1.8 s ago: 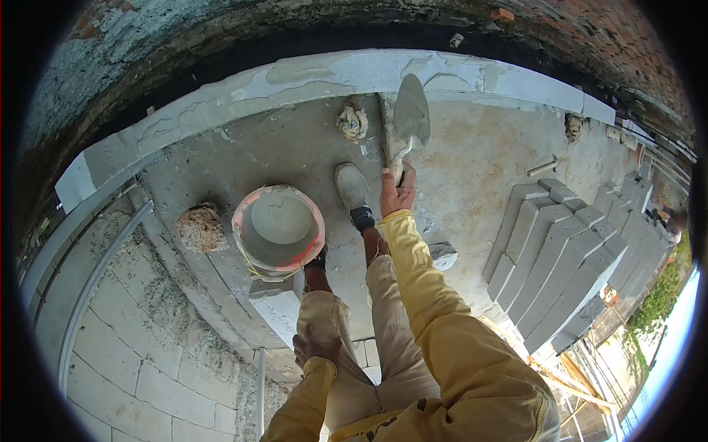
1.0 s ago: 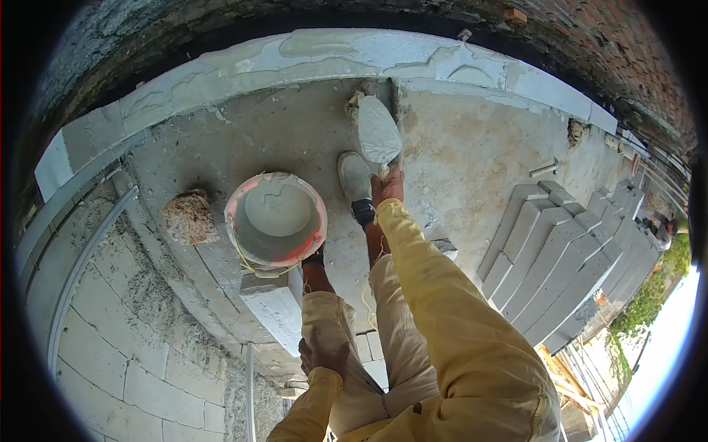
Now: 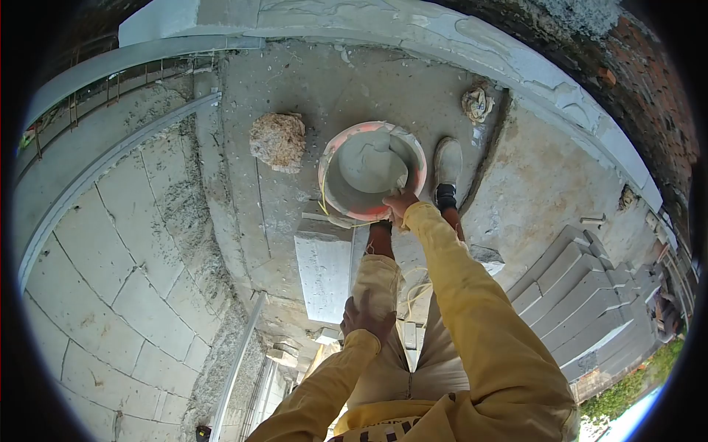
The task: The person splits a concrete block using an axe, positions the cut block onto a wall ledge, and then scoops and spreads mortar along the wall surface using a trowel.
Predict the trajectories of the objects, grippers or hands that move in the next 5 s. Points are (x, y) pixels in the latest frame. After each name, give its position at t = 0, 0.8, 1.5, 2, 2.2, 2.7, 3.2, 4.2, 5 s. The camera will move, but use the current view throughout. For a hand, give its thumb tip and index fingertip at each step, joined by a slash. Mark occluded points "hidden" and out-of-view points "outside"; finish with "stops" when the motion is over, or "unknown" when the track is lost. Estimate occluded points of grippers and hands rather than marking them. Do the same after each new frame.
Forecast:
mortar-covered trowel with wooden handle: (397, 177) (618, 190) (606, 124) (490, 158) (417, 183) (407, 174) (484, 184) (605, 154) (527, 148)
left hand: (392, 317)/(365, 290) (409, 303)/(385, 275) (424, 301)/(402, 272) (420, 302)/(389, 277) (416, 306)/(385, 282) (409, 309)/(382, 286) (408, 303)/(379, 277) (403, 299)/(385, 266) (397, 304)/(374, 279)
right hand: (383, 202)/(389, 198) (602, 223)/(599, 217) (601, 158)/(606, 147) (491, 212)/(496, 190) (421, 220)/(428, 205) (408, 204)/(408, 201) (487, 243)/(478, 228) (583, 149)/(590, 157) (507, 175)/(518, 170)

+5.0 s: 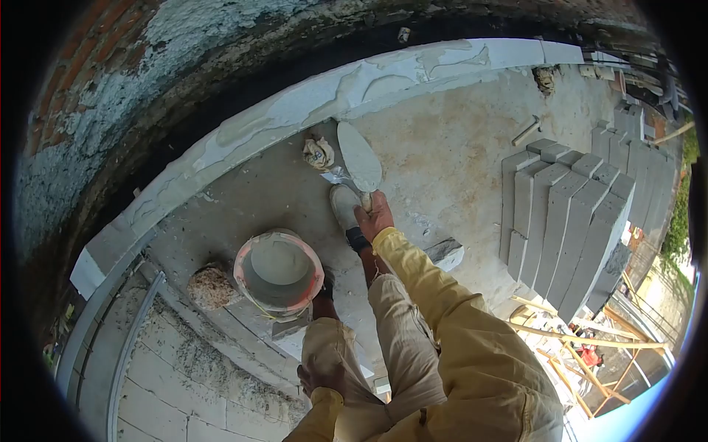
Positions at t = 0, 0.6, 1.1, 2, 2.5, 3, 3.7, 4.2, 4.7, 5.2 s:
mortar-covered trowel with wooden handle: (362, 167) (295, 253) (218, 294) (211, 179) (279, 282) (275, 283) (301, 132) (284, 124) (326, 116) (346, 114)
left hand: (341, 365)/(312, 356) (346, 373)/(320, 364) (340, 375)/(317, 366) (336, 378)/(313, 367) (340, 374)/(318, 364) (342, 374)/(318, 363) (348, 371)/(322, 361) (353, 367)/(325, 357) (355, 364)/(326, 355) unknown
right hand: (359, 208)/(369, 192) (299, 279)/(305, 268) (239, 325)/(241, 316) (248, 212)/(236, 185) (291, 313)/(299, 300) (290, 303)/(294, 303) (342, 169)/(332, 143) (312, 167)/(309, 137) (365, 151)/(357, 126) (359, 165)/(365, 141)

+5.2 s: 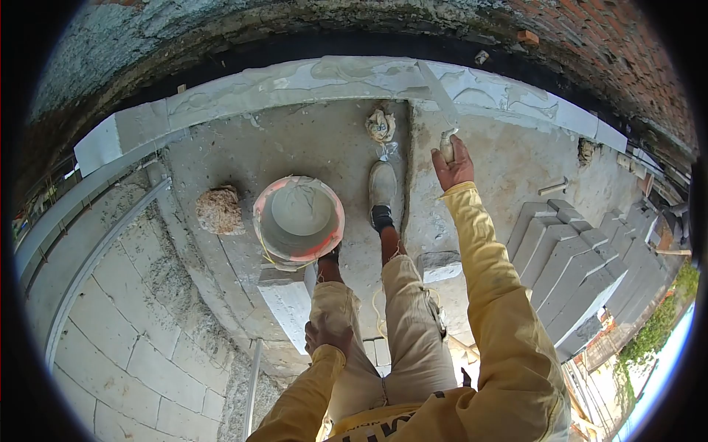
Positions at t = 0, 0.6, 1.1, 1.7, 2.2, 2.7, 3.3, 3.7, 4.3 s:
mortar-covered trowel with wooden handle: (444, 105) (434, 102) (443, 154) (312, 217) (227, 234) (152, 149) (138, 178) (137, 165) (172, 190)
right hand: (435, 151)/(449, 134) (445, 137)/(455, 123) (433, 195)/(448, 183) (313, 241)/(320, 237) (244, 275)/(245, 263) (153, 190)/(163, 169) (135, 230)/(149, 200) (128, 212)/(145, 181) (158, 235)/(170, 202)

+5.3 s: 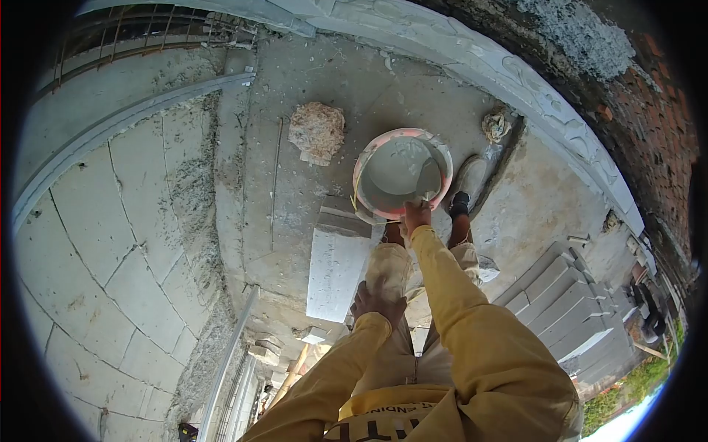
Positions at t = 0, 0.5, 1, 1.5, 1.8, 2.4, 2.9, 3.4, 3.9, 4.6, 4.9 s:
mortar-covered trowel with wooden handle: (427, 183) (404, 190) (340, 26) (303, 21) (307, 71) (429, 181) (439, 193) (562, 135) (583, 156) (595, 179) (601, 187)
left hand: (402, 301)/(379, 277) (404, 301)/(382, 277) (403, 301)/(378, 277) (395, 301)/(375, 279) (395, 300)/(376, 279) (404, 302)/(381, 277) (419, 301)/(395, 278) (437, 298)/(413, 275) (445, 296)/(424, 272) stops
right hand: (404, 201)/(406, 205) (401, 233)/(400, 217) (305, 58)/(325, 49) (235, 74)/(286, 44) (256, 132)/(293, 101) (403, 213)/(408, 209) (453, 231)/(445, 219) (562, 182)/(573, 164) (579, 197)/(591, 182) (587, 209)/(597, 199) (589, 212)/(599, 204)

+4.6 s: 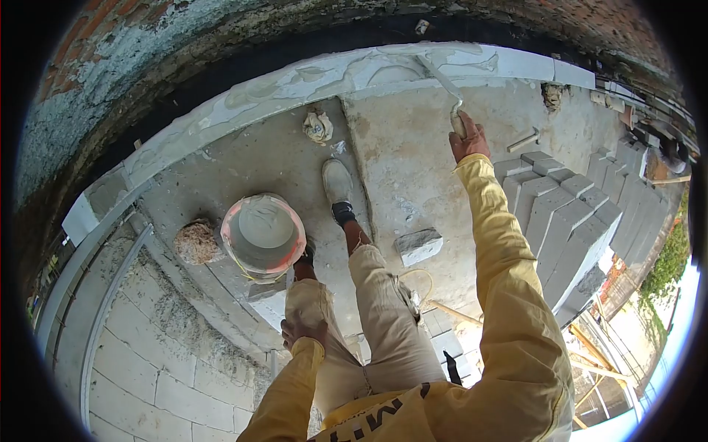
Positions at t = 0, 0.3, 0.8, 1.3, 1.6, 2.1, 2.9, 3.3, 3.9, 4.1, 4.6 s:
mortar-covered trowel with wooden handle: (448, 88) (460, 92) (293, 235) (264, 234) (265, 242) (278, 232) (278, 233) (278, 233) (278, 233) (278, 233) hidden
left hand: (323, 326)/(296, 312) (323, 325)/(295, 312) (319, 330)/(294, 320) (308, 339)/(288, 327) (301, 342)/(283, 329) (288, 346)/(273, 332) (280, 358)/(264, 348) (246, 412)/(225, 405) (231, 390)/(234, 389) (220, 388)/(223, 387) (202, 397)/(206, 397)
right hand: (454, 136)/(461, 112) (455, 139)/(466, 117) (310, 272)/(314, 251) (265, 264)/(272, 246) (275, 278)/(281, 261) (290, 266)/(292, 252) (307, 255)/(310, 242) (364, 247)/(367, 234) (321, 251)/(324, 240) (343, 251)/(349, 239) (170, 324)/(175, 307)

